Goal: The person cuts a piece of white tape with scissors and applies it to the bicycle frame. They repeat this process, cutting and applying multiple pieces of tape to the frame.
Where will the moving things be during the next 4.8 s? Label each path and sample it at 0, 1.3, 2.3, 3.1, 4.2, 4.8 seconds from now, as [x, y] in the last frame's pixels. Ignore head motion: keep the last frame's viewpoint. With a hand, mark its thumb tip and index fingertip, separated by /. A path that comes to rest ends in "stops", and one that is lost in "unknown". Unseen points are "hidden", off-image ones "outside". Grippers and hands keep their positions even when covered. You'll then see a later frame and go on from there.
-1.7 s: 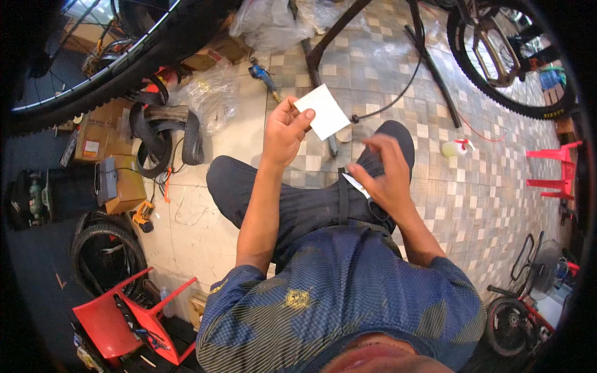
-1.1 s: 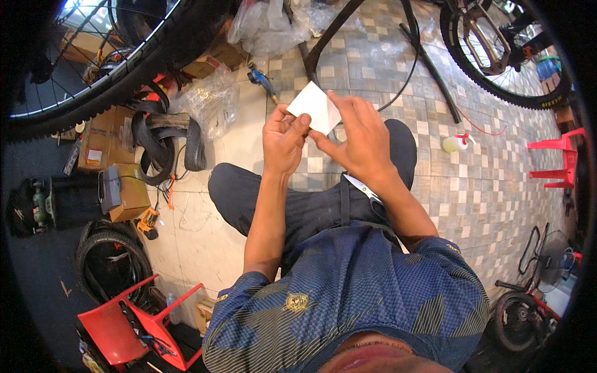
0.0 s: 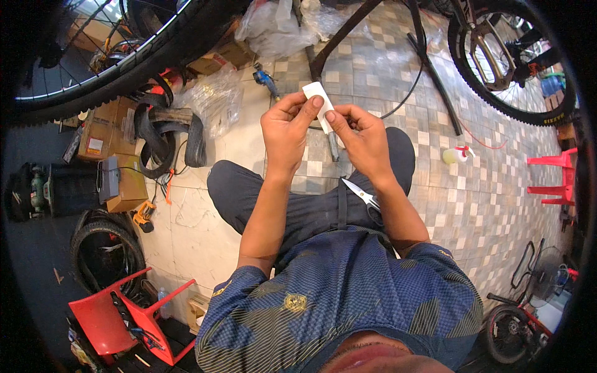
white tape piece: [321, 105] [326, 101] [317, 103] [312, 103] [312, 96] [315, 99]
left hand: [317, 99]/[316, 95] [320, 88]/[320, 91] [312, 78]/[317, 81] [302, 75]/[309, 77] [300, 96]/[300, 89] [304, 94]/[305, 92]
right hand: [328, 116]/[326, 116] [331, 115]/[328, 116] [322, 114]/[322, 118] [324, 112]/[330, 115] [373, 205]/[373, 190] [379, 212]/[378, 188]

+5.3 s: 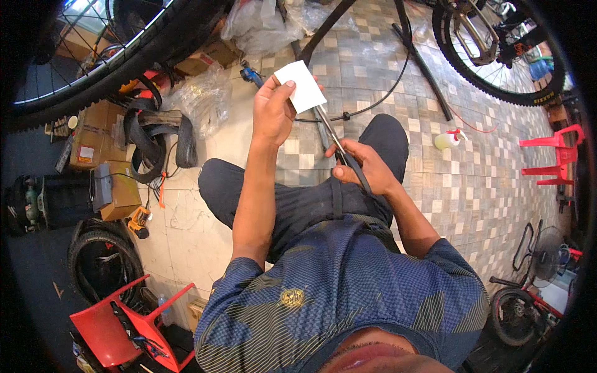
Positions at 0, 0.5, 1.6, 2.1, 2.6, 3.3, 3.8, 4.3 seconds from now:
white tape piece: [300, 87] [300, 86] [301, 86] [302, 86] [303, 84] [314, 90] [321, 97] [317, 100]
black-handled scissors: [340, 149] [333, 142] [330, 142] [330, 141] [332, 140] [334, 134] stops
left hand: [292, 82]/[297, 70] [292, 82]/[294, 71] [292, 82]/[293, 71] [293, 82]/[293, 71] [294, 80]/[294, 71] [304, 85]/[306, 74] [309, 92]/[310, 82] [301, 83]/[305, 83]
right hand: [330, 172]/[330, 158] [318, 155]/[322, 148] [315, 157]/[321, 147] [316, 155]/[322, 147] [319, 149]/[326, 149] [319, 143]/[326, 141] [321, 142]/[326, 137] [321, 145]/[327, 143]

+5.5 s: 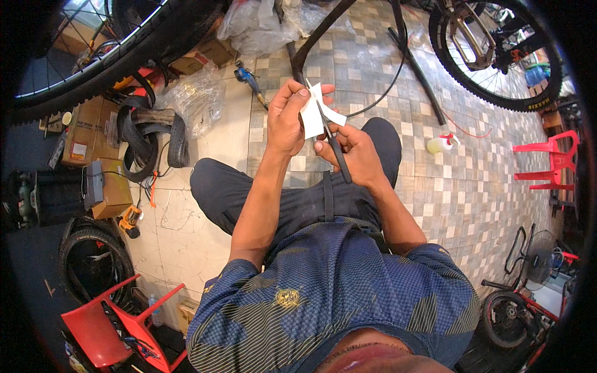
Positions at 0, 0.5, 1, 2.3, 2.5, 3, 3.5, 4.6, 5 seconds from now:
white tape piece: [311, 112] [336, 145] [346, 172] [255, 54] [221, 8] [231, 1] [235, 30] [243, 33] [245, 31]
black-handled scissors: [328, 133] [378, 158] [397, 147] [347, 24] outside outside [309, 2] [308, 74] [310, 71]
white tape strip: [333, 114] [350, 137] [361, 154] hidden hidden hidden hidden hidden hidden
left hand: [304, 89]/[309, 96] [334, 130]/[336, 132] [353, 161]/[352, 158] [231, 49]/[224, 49] [190, 11]/[187, 13] outside [252, 21]/[255, 29] [257, 18]/[259, 29] [258, 15]/[263, 27]
right hand: [315, 145]/[322, 141] [364, 172]/[364, 166] [382, 153]/[389, 146] [300, 42]/[323, 15] [267, 17]/outside [263, 22]/outside [278, 24]/outside [284, 95]/[290, 76] [286, 89]/[292, 70]

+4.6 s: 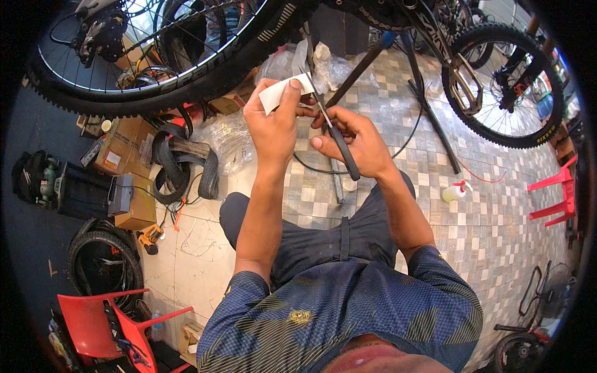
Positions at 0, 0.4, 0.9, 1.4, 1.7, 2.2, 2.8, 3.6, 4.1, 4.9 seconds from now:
white tape piece: [284, 91] [285, 90] [288, 90] [293, 89] [293, 88] [294, 88] [293, 87] [291, 81] [290, 81] [290, 87]
black-handled scissors: [331, 128] [332, 126] [336, 126] [340, 122] [340, 121] [344, 121] [348, 118] [342, 106] [341, 109] [341, 114]
left hand: [294, 80]/[295, 89] [295, 78]/[298, 88] [299, 79]/[301, 87] [305, 79]/[305, 85] [304, 77]/[305, 84] [308, 78]/[308, 84] [307, 78]/[309, 86] [305, 73]/[305, 82] [305, 74]/[304, 82] [305, 78]/[305, 87]
right hand: [312, 144]/[317, 129] [313, 139]/[319, 124] [317, 139]/[325, 128] [320, 135]/[328, 125] [320, 134]/[328, 124] [325, 134]/[331, 123] [328, 134]/[335, 122] [327, 126]/[335, 116] [326, 127]/[333, 115] [325, 132]/[332, 120]

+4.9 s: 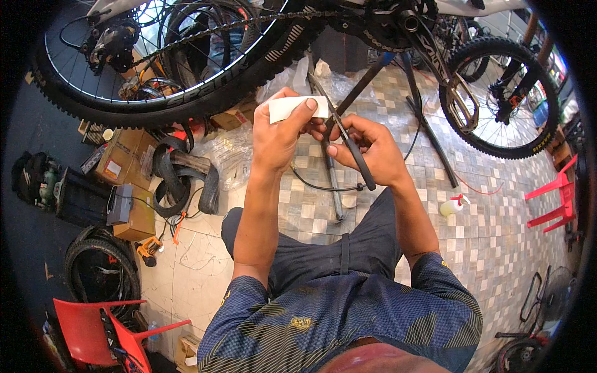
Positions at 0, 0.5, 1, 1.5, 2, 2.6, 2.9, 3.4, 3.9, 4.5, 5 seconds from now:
white tape piece: [297, 108] [295, 110] [296, 108] [296, 108] [295, 110] [278, 108] [273, 109] [286, 110] stops
black-handled scissors: [344, 134] [341, 136] [342, 134] [342, 135] [341, 137] [341, 147] [360, 142] [332, 160] [330, 148] stops
left hand: [311, 100]/[310, 108] [309, 103]/[308, 110] [310, 101]/[308, 107] [310, 101]/[309, 107] [309, 103]/[309, 110] [293, 101]/[295, 105] [286, 101]/[285, 102] [295, 98]/[293, 104] [303, 102]/[297, 110] [302, 101]/[298, 109] [300, 99]/[297, 105]
right hand: [328, 152]/[335, 140] [326, 152]/[333, 141] [328, 151]/[333, 140] [327, 151]/[334, 140] [326, 154]/[332, 142] [328, 163]/[335, 150] [339, 154]/[344, 138] [316, 173]/[323, 160] [312, 161]/[320, 148] [312, 157]/[320, 147] [314, 155]/[322, 148]

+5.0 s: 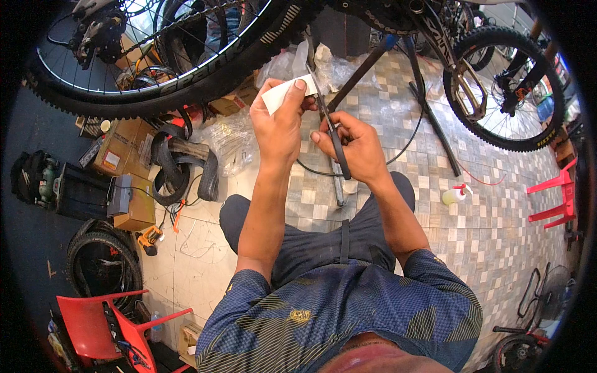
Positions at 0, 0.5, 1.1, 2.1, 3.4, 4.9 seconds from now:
white tape piece: [287, 93] [301, 101] [321, 109] [307, 91] [312, 99] [311, 83]
black-handled scissors: [331, 128] [368, 102] [357, 96] [352, 138] [343, 141] [345, 122]
left hand: [298, 81]/[295, 88] [317, 100]/[313, 99] [296, 107]/[312, 85] [307, 88]/[305, 90] [315, 95]/[313, 99] [295, 103]/[319, 92]
right hand: [314, 140]/[323, 133] [337, 113]/[347, 89] [333, 113]/[333, 92] [332, 151]/[335, 134] [324, 151]/[331, 140] [324, 132]/[332, 125]

